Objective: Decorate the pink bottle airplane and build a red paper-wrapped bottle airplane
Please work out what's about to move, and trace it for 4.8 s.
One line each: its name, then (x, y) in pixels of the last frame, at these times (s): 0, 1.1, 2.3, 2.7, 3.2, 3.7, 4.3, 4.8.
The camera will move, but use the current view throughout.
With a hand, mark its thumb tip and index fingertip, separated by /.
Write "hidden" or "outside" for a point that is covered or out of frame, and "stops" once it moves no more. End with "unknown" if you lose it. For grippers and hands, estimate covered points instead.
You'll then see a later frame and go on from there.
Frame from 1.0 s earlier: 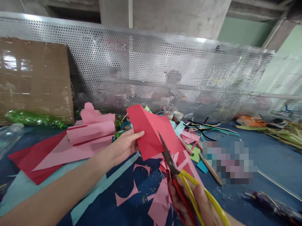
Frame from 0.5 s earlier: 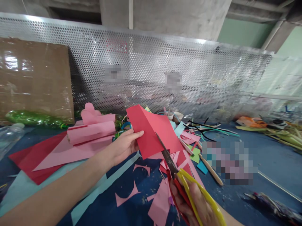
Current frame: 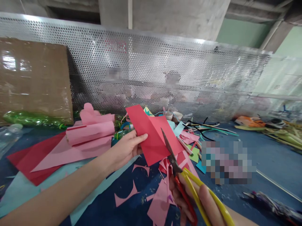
yellow and red handled scissors: (182, 175) (148, 159) hidden (149, 161) (149, 161) (149, 159) (152, 155) (154, 153)
large red paper sheet: (155, 135) (148, 132) stops
left hand: (148, 136)/(153, 131) (133, 130)/(134, 125) (135, 131)/(137, 126) (135, 131)/(137, 126) (135, 132)/(138, 128) (134, 131)/(136, 127) (139, 133)/(141, 127) (140, 133)/(143, 127)
right hand: (185, 181)/(166, 190) (144, 153)/(139, 172) unknown

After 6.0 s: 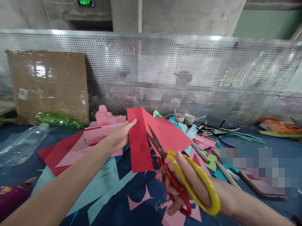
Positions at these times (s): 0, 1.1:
right hand: (168, 158)/(159, 181) (167, 158)/(169, 183)

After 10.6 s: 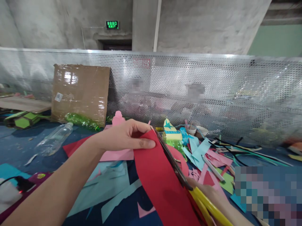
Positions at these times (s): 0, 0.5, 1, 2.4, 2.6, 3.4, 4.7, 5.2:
large red paper sheet: (176, 163) (177, 153) (166, 142) (176, 159) (165, 150) hidden (177, 182) (205, 186)
red paper strip: (160, 182) (168, 182) (156, 162) (201, 159) (200, 156) hidden (196, 142) (196, 142)
green plastic bottle: (174, 143) (174, 143) (174, 143) (174, 143) (174, 143) (174, 143) (161, 131) (182, 128)
left hand: (158, 146)/(159, 150) (161, 147)/(160, 151) (149, 134)/(146, 139) (158, 145)/(157, 134) (151, 133)/(153, 125) (136, 125)/(136, 124) (151, 113)/(155, 118) (165, 101)/(168, 107)

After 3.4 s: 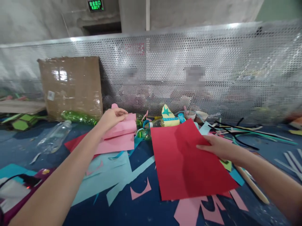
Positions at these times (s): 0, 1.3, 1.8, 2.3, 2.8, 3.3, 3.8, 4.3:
large red paper sheet: hidden (176, 166) (201, 168) (200, 177) (190, 171) (205, 175) (191, 168) (197, 168)
green plastic bottle: (152, 129) (148, 120) (165, 115) (180, 130) (176, 132) (196, 126) (189, 125) (189, 122)
left hand: (131, 117)/(131, 115) (144, 102)/(150, 107) (157, 87)/(161, 93) (176, 97)/(173, 105) (183, 99)/(181, 106) (180, 107)/(192, 124) (210, 119)/(209, 115) (163, 92)/(197, 100)

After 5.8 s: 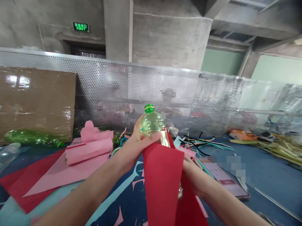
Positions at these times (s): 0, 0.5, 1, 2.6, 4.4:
large red paper sheet: (168, 185) (161, 188) (163, 183) (157, 182) (160, 184)
green plastic bottle: (157, 139) (146, 144) (155, 143) (157, 142) (179, 150)
left hand: (162, 130)/(148, 116) (147, 120)/(142, 121) (148, 119)/(152, 120) (156, 127)/(159, 130) (191, 182)/(178, 136)
right hand: (163, 153)/(157, 151) (164, 161)/(158, 145) (166, 148)/(162, 149) (166, 148)/(165, 152) (188, 140)/(175, 133)

